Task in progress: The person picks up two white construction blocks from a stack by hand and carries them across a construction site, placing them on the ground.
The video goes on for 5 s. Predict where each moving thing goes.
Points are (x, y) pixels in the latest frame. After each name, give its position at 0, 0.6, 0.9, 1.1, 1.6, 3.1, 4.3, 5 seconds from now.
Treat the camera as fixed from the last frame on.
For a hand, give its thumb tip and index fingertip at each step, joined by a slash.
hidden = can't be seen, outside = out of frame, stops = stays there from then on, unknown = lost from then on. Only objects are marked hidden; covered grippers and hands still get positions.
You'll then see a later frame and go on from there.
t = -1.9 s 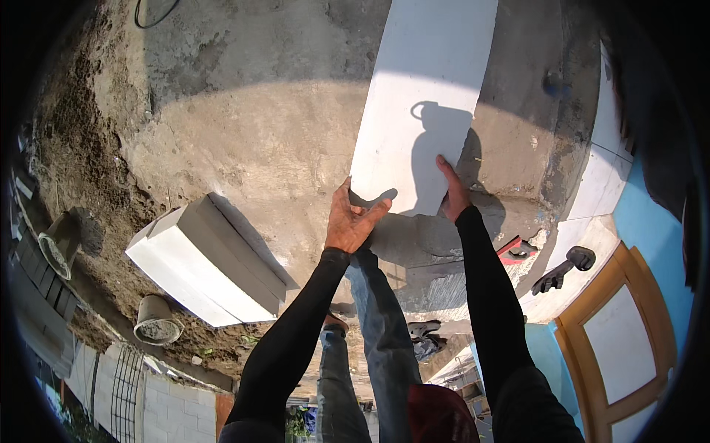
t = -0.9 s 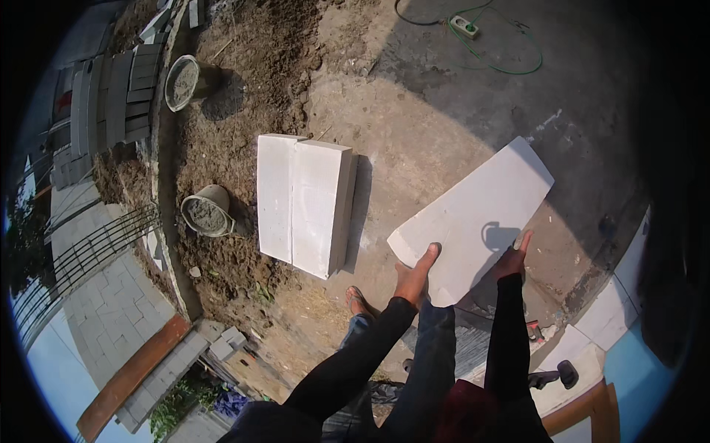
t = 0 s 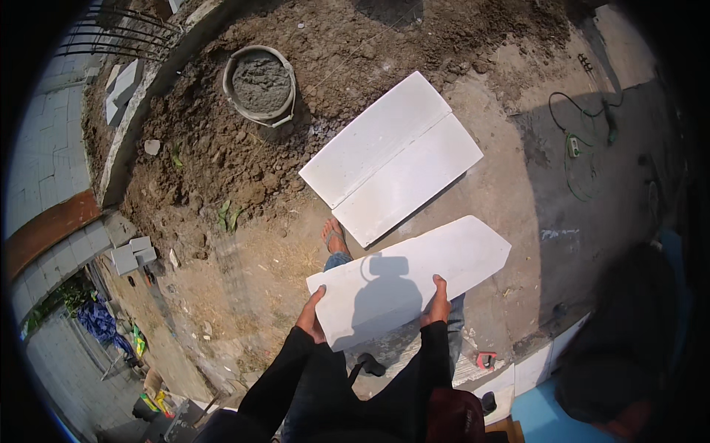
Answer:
white construction block: (408, 277) (355, 143) (358, 150) (361, 151) (374, 140) (368, 131) stops
left hand: (323, 289)/(339, 291) (287, 185)/(308, 182) (282, 192)/(303, 184) (281, 194)/(302, 185) (294, 192)/(309, 184) (297, 372)/(304, 361) (244, 393)/(255, 395) (223, 389)/(229, 385)
right hand: (439, 277)/(434, 279) (395, 134)/(393, 139) (396, 144)/(390, 153) (394, 151)/(398, 168) (389, 147)/(401, 162) (394, 332)/(399, 317) (240, 337)/(253, 303) (189, 296)/(198, 272)

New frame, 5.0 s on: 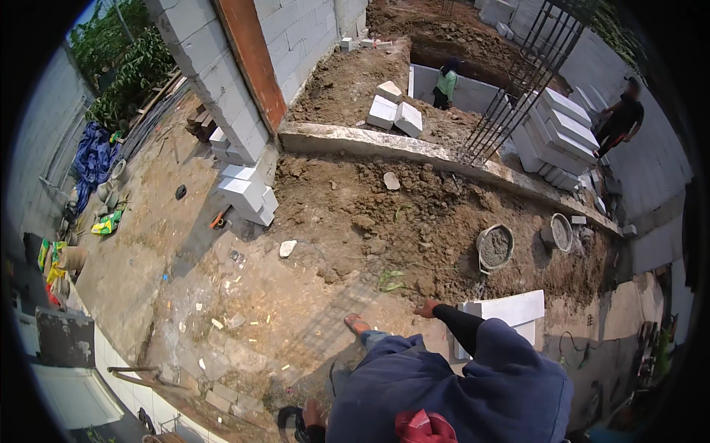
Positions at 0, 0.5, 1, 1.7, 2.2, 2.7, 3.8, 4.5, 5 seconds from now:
left hand: (319, 398)/(322, 397) (292, 381)/(293, 382) (212, 330)/(215, 332) (190, 353)/(202, 360) (123, 268)/(128, 273) (130, 246)/(135, 252) (129, 139)/(132, 141) (151, 118)/(150, 122) (185, 59)/(186, 61)
right hand: (418, 311)/(427, 302) (351, 304)/(366, 295) (306, 294)/(319, 289) (200, 207)/(208, 200) (195, 231)/(206, 231) (178, 197)/(188, 197) (161, 149)/(167, 154) (195, 80)/(196, 85) (188, 113)/(190, 118)

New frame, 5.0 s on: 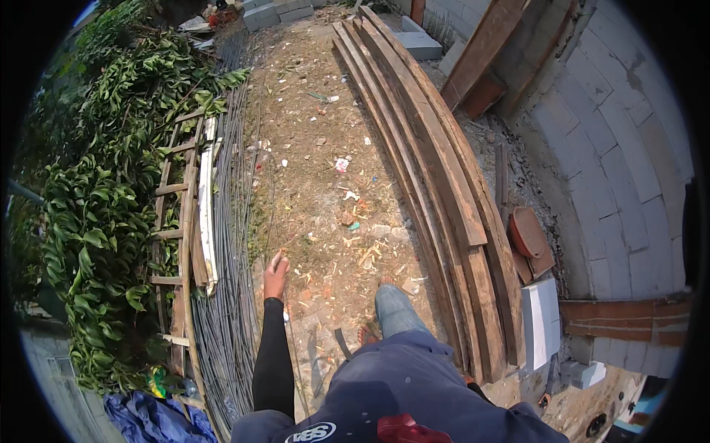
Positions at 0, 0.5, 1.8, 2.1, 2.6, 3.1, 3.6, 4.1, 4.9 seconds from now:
left hand: (288, 266)/(281, 260) (285, 317)/(282, 316) (255, 117)/(255, 122) (236, 89)/(237, 94) (235, 62)/(235, 67) (234, 52)/(234, 56) (230, 28)/(229, 32) (228, 35)/(229, 37) (207, 14)/(208, 19)
right hand: (449, 376)/(450, 375) (417, 168)/(422, 172) (325, 29)/(330, 31) (312, 55)/(316, 59) (298, 32)/(301, 35) (291, 13)/(293, 15) (278, 21)/(281, 23) outside (248, 11)/(249, 13)

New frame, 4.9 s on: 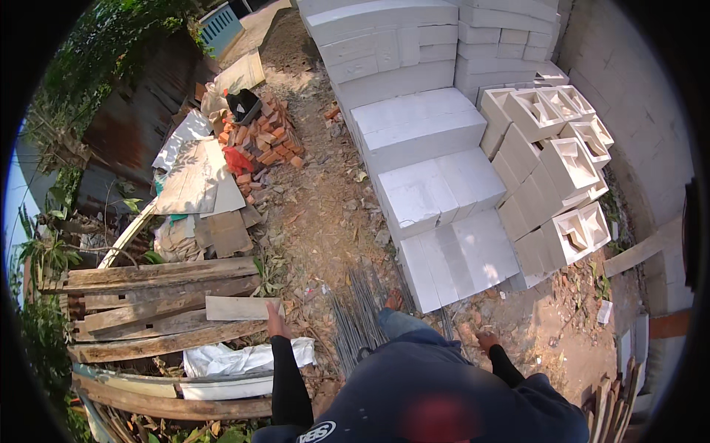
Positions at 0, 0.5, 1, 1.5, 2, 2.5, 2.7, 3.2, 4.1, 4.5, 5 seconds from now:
white construction block: (425, 135) (425, 135) (429, 136) (438, 143) (445, 148) (446, 147) (453, 156) (457, 160) (448, 182) (391, 265) (297, 283)
white construction block: (416, 115) (416, 115) (416, 115) (416, 115) (416, 115) (421, 116) (427, 120) (431, 118) (433, 122) (429, 137) (420, 145)
left hand: (268, 307)/(276, 306) (296, 215)/(310, 228) (370, 146)/(373, 162) (401, 167)/(403, 182) (356, 148)/(348, 166) (380, 140)/(385, 152) (389, 151)/(391, 168) (433, 141)/(419, 119) (434, 140)/(425, 117) (434, 143)/(422, 120) (422, 145)/(420, 126)
right hand: (476, 334)/(476, 338) (459, 283)/(459, 287) (408, 239)/(410, 248) (404, 241)/(407, 249) (404, 183)/(430, 195) (398, 187)/(435, 187) (410, 200)/(447, 195) (440, 160)/(474, 167) (429, 195)/(462, 202) (335, 280)/(360, 307) (265, 264)/(256, 296)

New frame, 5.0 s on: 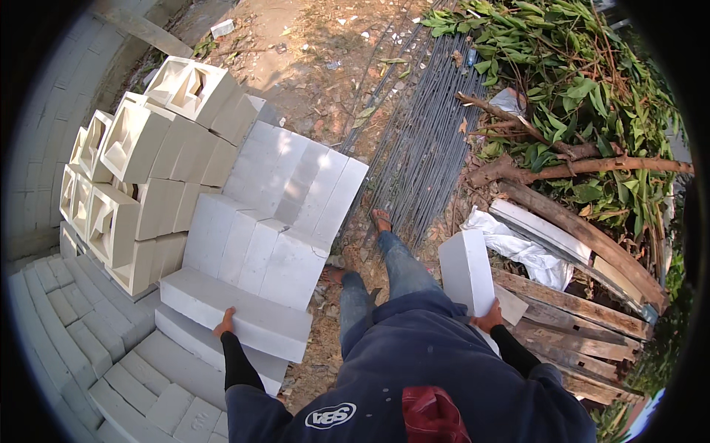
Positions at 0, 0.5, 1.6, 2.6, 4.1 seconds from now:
white construction block: (469, 282) (466, 256) (473, 153) (446, 30) outside
white construction block: (235, 312) (252, 302) (306, 188) (314, 42) outside
left hand: (233, 311)/(219, 328) (269, 314)/(242, 308) (326, 209)/(293, 200) (330, 46)/(300, 45) outside
right hand: (470, 320)/(494, 297) (461, 291)/(482, 282) (477, 176)/(496, 169) (442, 36)/(464, 44) outside

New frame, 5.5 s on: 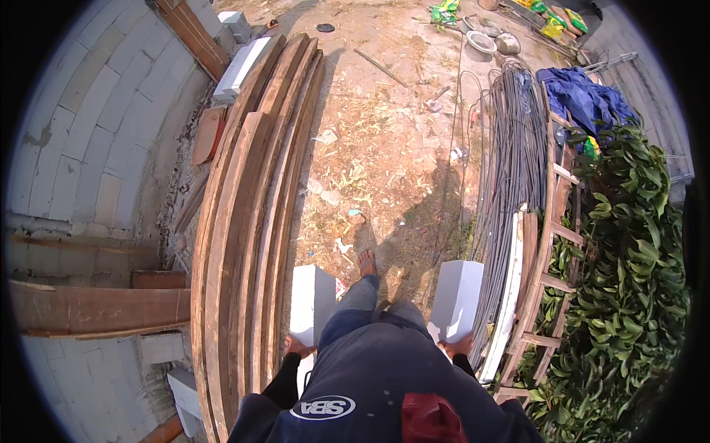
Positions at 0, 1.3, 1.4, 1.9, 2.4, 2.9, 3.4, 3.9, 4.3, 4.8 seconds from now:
white construction block: (456, 307) (438, 46) (431, 35) (402, 20) outside outside outside outside outside outside
white construction block: (312, 313) (331, 65) (328, 54) (314, 16) (303, 3) outside outside (232, 8) (205, 11) (188, 19)
left hand: (319, 347)/(288, 332) (343, 68)/(312, 78) (339, 56)/(311, 65) (326, 14)/(304, 21) outside/(300, 8) outside outside outside/(236, 8) (213, 2)/(208, 11) (197, 9)/(191, 16)
right hand: (441, 343)/(473, 332) (438, 58)/(460, 53) (431, 44)/(452, 41) (408, 27)/(421, 22) outside outside outside outside outside outside

